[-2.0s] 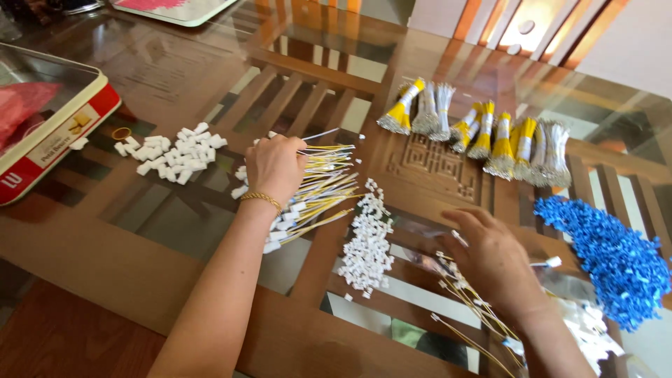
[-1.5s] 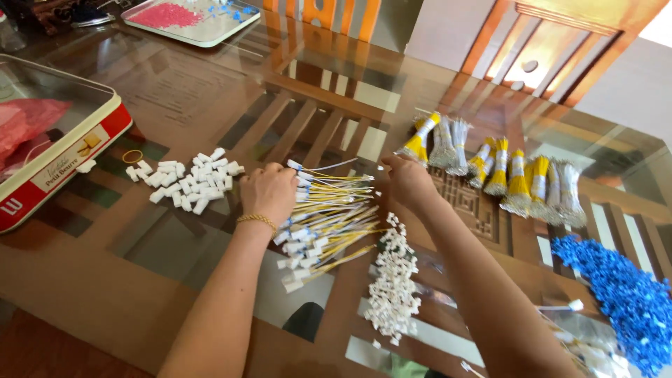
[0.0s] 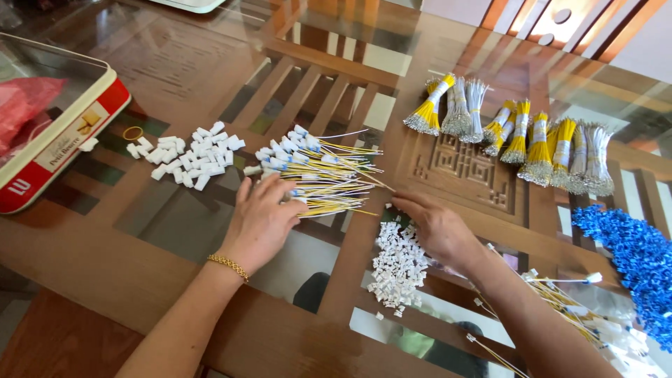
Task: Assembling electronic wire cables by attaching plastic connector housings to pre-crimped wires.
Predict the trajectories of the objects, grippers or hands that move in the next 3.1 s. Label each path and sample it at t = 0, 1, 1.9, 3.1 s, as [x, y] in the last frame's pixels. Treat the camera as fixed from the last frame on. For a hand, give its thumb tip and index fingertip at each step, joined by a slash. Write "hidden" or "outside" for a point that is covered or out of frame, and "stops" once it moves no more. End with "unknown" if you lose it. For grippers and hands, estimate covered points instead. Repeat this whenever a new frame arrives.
bunch of yellow and white wires with bare crimped ends: [310, 175] [342, 144] [330, 145] [363, 162]
bunch of cables with white connectors on both ends: [578, 320] [578, 320] [547, 321] [541, 301]
pile of small white connector housings: [399, 262] [373, 294] stops
left hand: [299, 221]/[303, 210] [306, 164]/[324, 149] [310, 184]/[299, 157] [320, 179]/[365, 130]
right hand: [420, 213]/[391, 202] [366, 278]/[352, 233] [505, 364]/[541, 265] [516, 303]/[507, 266]

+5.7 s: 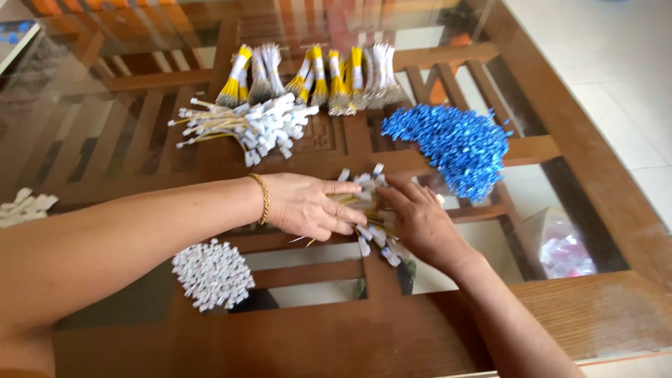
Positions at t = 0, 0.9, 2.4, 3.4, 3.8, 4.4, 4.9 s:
bunch of yellow and white wires with bare crimped ends: [368, 210] [344, 204] [286, 238] stops
left hand: [337, 227]/[324, 232] [327, 205]/[325, 208] [265, 232]/[279, 235] [280, 224]/[284, 219] [276, 223]/[284, 213] [281, 225]/[284, 219] [278, 235]/[279, 226]
right hand: [402, 213]/[378, 188] [364, 180]/[361, 167] [295, 235]/[295, 230] [293, 229]/[295, 231] [300, 223]/[300, 226] [301, 227]/[303, 228] [311, 231]/[310, 226]

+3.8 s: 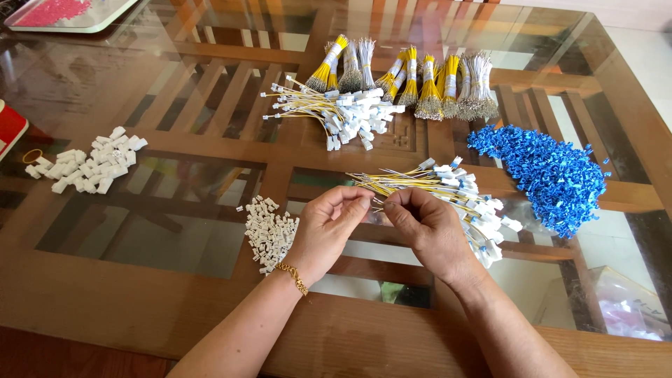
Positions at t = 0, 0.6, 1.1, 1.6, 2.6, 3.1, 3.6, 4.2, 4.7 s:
yellow and white two-wire cable: [381, 205] [382, 207] [379, 212] [373, 211] [381, 212] [381, 213] [378, 212] [402, 236] [390, 265]
small white connector housing: hidden hidden hidden [251, 207] [362, 201] [368, 205] [369, 208] [362, 222] [343, 261]
left hand: [368, 202]/[374, 195] [370, 206]/[371, 202] [366, 215]/[366, 207] [244, 214]/[243, 205] [353, 197]/[364, 191] [358, 201]/[369, 195] [363, 205]/[372, 197] [359, 224]/[368, 221] [338, 261]/[341, 264]
right hand: [386, 208]/[383, 211] [385, 212]/[386, 214] [388, 220]/[387, 215] [385, 217]/[382, 219] [387, 211]/[386, 213] [384, 216]/[384, 218] [384, 219]/[384, 220] [416, 200]/[413, 201] [425, 227]/[431, 222]

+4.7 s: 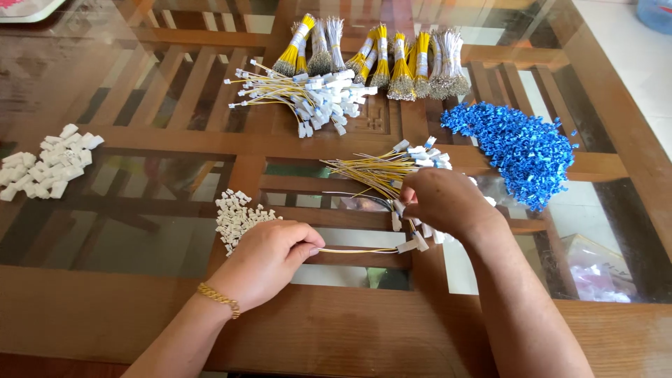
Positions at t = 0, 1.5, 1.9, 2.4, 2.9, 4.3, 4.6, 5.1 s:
yellow and white two-wire cable: [365, 250] [376, 279] stops
yellow and white two-wire cable: [403, 210] [378, 220] [359, 222] [343, 213] [353, 213] [345, 210] [331, 207] [342, 202]
small white connector housing: [317, 249] [323, 277] stops
left hand: [313, 249]/[316, 251] [336, 228]/[346, 225] [327, 224]/[332, 227] [333, 219]/[339, 214] [339, 213]/[341, 205] [333, 202]/[335, 206] [322, 204]/[326, 206] [279, 217]/[282, 216]
right hand: [402, 208]/[408, 203] [429, 229]/[438, 220] [392, 234]/[395, 205] [345, 219]/[346, 217] [355, 205]/[353, 216] [350, 207]/[352, 214] [342, 211]/[347, 209] [352, 205]/[353, 213]

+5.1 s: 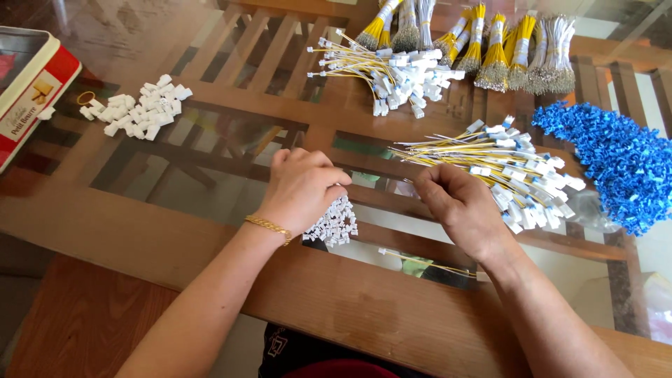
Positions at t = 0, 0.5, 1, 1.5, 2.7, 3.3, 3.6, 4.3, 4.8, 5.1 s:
yellow and white two-wire cable: [413, 183] [419, 184] [418, 186] [427, 187] [446, 209] [453, 243] [445, 249] stops
yellow and white two-wire cable: hidden hidden hidden hidden hidden [443, 139] [464, 124] [472, 183] [426, 178] [421, 182]
small white connector housing: hidden hidden [396, 178] [411, 185] [402, 200] [398, 234] [395, 238] stops
left hand: [342, 189]/[344, 189] [349, 189]/[350, 188] [388, 181]/[391, 168] [404, 182]/[414, 174] [403, 203]/[411, 199] [389, 233]/[397, 227] [401, 178]/[405, 144] [417, 187]/[425, 184] [414, 186]/[416, 188] [411, 186]/[417, 181]
right hand: [420, 188]/[418, 196] [427, 187]/[423, 195] [423, 187]/[420, 195] [424, 190]/[426, 199] [454, 182]/[449, 187] [475, 133]/[466, 136] [491, 122]/[492, 114] [519, 201]/[534, 178] [433, 191]/[434, 183] [427, 185]/[425, 189]

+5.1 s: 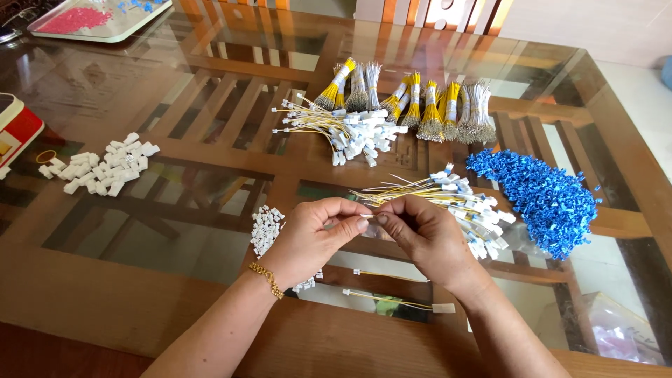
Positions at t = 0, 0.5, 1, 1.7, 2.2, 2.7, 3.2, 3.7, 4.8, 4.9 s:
left hand: [364, 221]/[369, 216] [366, 215]/[370, 208] [363, 214]/[366, 218] [359, 217]/[367, 219] [357, 215]/[366, 221] [307, 206]/[311, 206] [311, 228]/[310, 228] [353, 213]/[357, 211] [355, 219]/[364, 212] [355, 219]/[364, 211]

